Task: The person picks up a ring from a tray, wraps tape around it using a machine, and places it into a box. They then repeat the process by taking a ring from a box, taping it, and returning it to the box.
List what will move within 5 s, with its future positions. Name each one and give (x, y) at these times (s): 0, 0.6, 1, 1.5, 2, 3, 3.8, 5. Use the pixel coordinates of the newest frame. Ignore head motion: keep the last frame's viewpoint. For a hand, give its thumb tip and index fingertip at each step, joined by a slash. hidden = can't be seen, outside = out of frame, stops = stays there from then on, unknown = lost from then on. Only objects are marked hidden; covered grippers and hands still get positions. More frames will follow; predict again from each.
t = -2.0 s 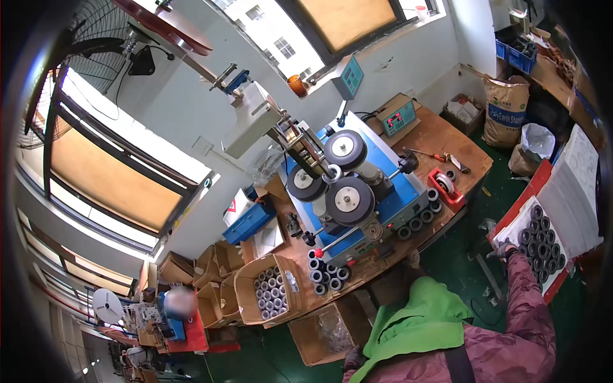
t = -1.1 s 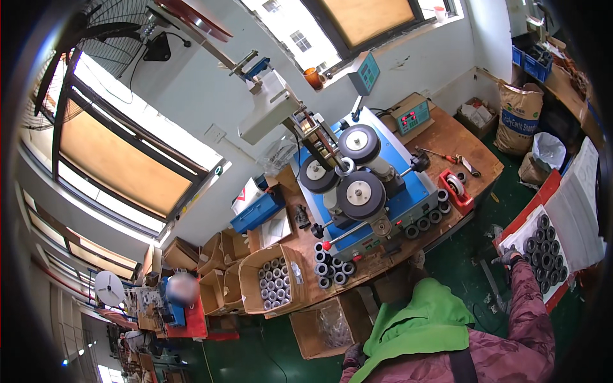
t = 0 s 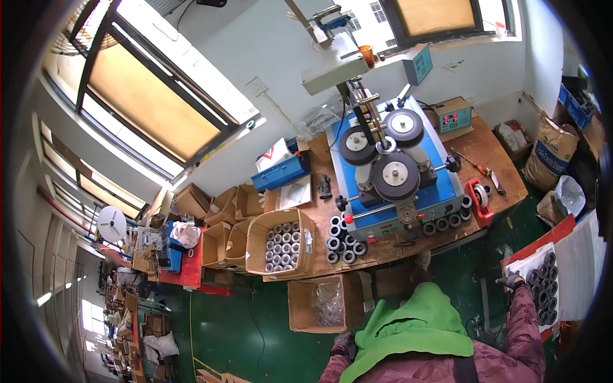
left hand: (349, 331)/(352, 333) (356, 333)/(356, 334) (355, 334)/(355, 336) (353, 334)/(353, 335) (346, 334)/(345, 334) (360, 301)/(359, 299) (363, 315)/(361, 315) (365, 315)/(363, 315)
right hand: (496, 282)/(511, 272) (496, 282)/(511, 270) (496, 282)/(511, 272) (496, 283)/(510, 273) (492, 284)/(506, 268) (525, 260)/(526, 259) (512, 271)/(512, 265) (533, 254)/(531, 252)

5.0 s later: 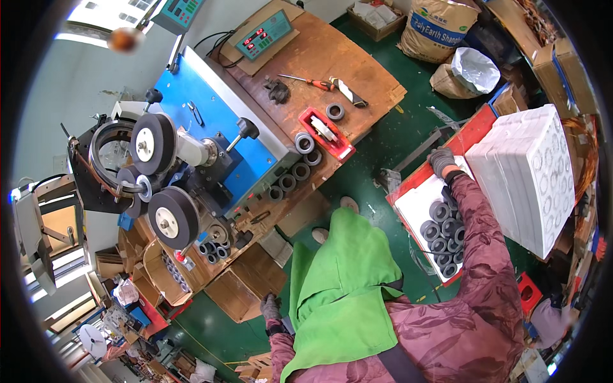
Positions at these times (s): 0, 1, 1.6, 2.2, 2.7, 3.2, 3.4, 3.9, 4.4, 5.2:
black roller on a swing arm with red-knob lever: (170, 221) (170, 221) (170, 221) (170, 221) (170, 221) (170, 221) (170, 221) (170, 221) (170, 221) (203, 191)
left hand: (270, 294)/(270, 293) (275, 290)/(275, 287) (282, 287)/(282, 285) (252, 287)/(263, 284) (238, 298)/(239, 301) (244, 213)/(252, 209) (242, 213)/(244, 206) (231, 223)/(238, 215) (230, 227)/(235, 222) (205, 238)/(199, 234)
right hand: (437, 163)/(434, 160) (419, 183)/(417, 178) (407, 165)/(412, 163) (257, 294)/(256, 284) (277, 267)/(283, 257) (372, 241)/(380, 238) (389, 230)/(397, 225) (380, 218)/(387, 212) (373, 221)/(379, 215) (171, 168)/(183, 168)

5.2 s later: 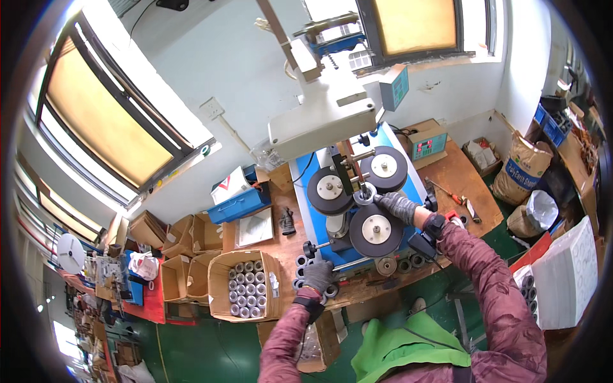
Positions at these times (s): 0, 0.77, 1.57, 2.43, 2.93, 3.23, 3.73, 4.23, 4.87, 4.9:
white tape-wrapped ring: (365, 194) (364, 193) (376, 214) (349, 310) hidden hidden hidden hidden hidden hidden
dark grey ring: hidden hidden hidden hidden hidden hidden (513, 287) (387, 231) (364, 195) (364, 194)
black roller on a swing arm with red-knob lever: (376, 230) (347, 272) stops
left hand: (335, 272)/(329, 267) (376, 222)/(374, 210) (374, 210)/(372, 208) (363, 305)/(360, 305) (362, 310)/(362, 306) (334, 322)/(332, 317) (332, 337)/(331, 337) (307, 362)/(305, 360) (283, 284)/(286, 278) (289, 272)/(293, 265)
right hand: (375, 197)/(374, 204) (372, 197)/(368, 206) (375, 194)/(374, 192) (466, 290)/(466, 294) (499, 330)/(502, 332) (512, 320)/(519, 323) (501, 290)/(506, 284) (379, 239)/(375, 220) (370, 201)/(364, 178) (371, 200)/(365, 176)

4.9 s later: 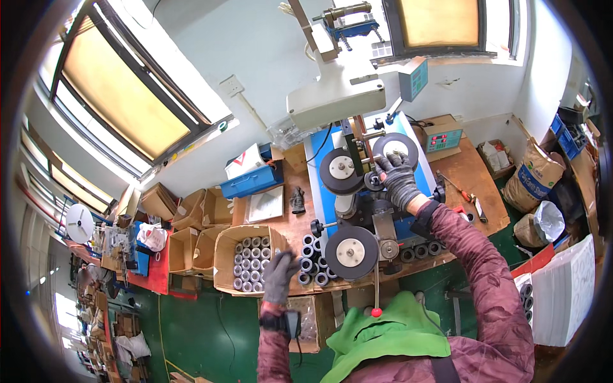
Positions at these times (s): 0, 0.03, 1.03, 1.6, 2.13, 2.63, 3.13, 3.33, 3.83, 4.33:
black roller on a swing arm with red-knob lever: (351, 253) (351, 253) (351, 253) (378, 220) (385, 211) stops
left hand: (288, 259)/(292, 254) (295, 247)/(300, 241) (310, 264)/(310, 259) (329, 264)/(330, 254) (335, 238)/(334, 237) (336, 237)/(334, 236) (318, 239)/(310, 233) (299, 249)/(293, 242) (376, 247)/(378, 239) (374, 205)/(372, 197)
right hand: (380, 187)/(376, 163) (381, 186)/(377, 162) (390, 183)/(375, 172) (386, 187)/(373, 173) (448, 198)/(447, 183) (472, 224)/(473, 217) (361, 74)/(360, 66) (385, 88)/(387, 80) (387, 250)/(389, 246) (401, 249)/(401, 244)

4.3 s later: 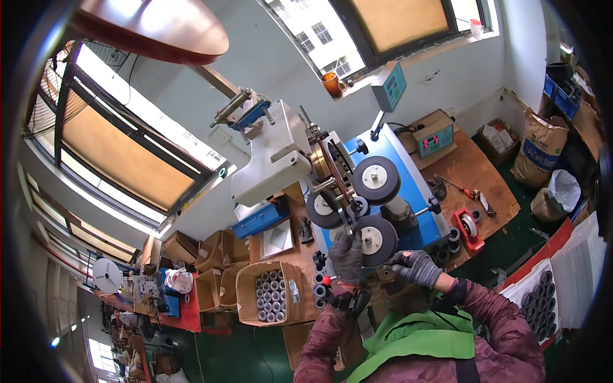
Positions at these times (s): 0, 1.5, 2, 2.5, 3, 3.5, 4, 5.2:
left hand: (359, 234)/(356, 227) (356, 235)/(348, 229) (439, 267)/(439, 261) (400, 300)/(404, 297) (393, 323)/(394, 323) (355, 354)/(356, 353) (351, 335)/(354, 335) (358, 344)/(361, 344)
right hand: (395, 270)/(396, 263) (354, 189)/(355, 185) (358, 185)/(358, 180) (354, 187)/(354, 181) (368, 183)/(368, 177) (364, 195)/(362, 189) stops

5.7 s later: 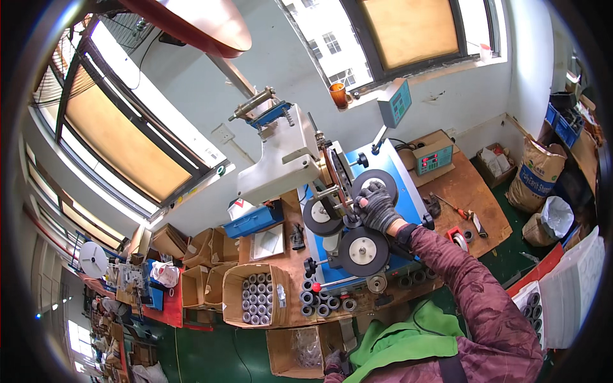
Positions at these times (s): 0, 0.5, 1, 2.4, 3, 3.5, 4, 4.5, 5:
white tape-wrapped ring: (350, 304) (350, 304) (350, 304) (348, 352) (279, 377) (252, 371) outside outside outside
small black snips: hidden hidden hidden (371, 336) outside (250, 355) (273, 326) hidden hidden
left hand: (339, 349)/(345, 350) (335, 352)/(339, 354) (322, 344)/(323, 341) (349, 356)/(342, 344) outside/(267, 373) (240, 380)/(240, 371) outside outside outside
right hand: (358, 208)/(360, 203) (356, 205)/(358, 200) (381, 229)/(382, 228) (364, 339)/(365, 348) outside (246, 361)/(248, 364) (264, 329)/(273, 324) (270, 380)/outside (288, 358)/(295, 362)

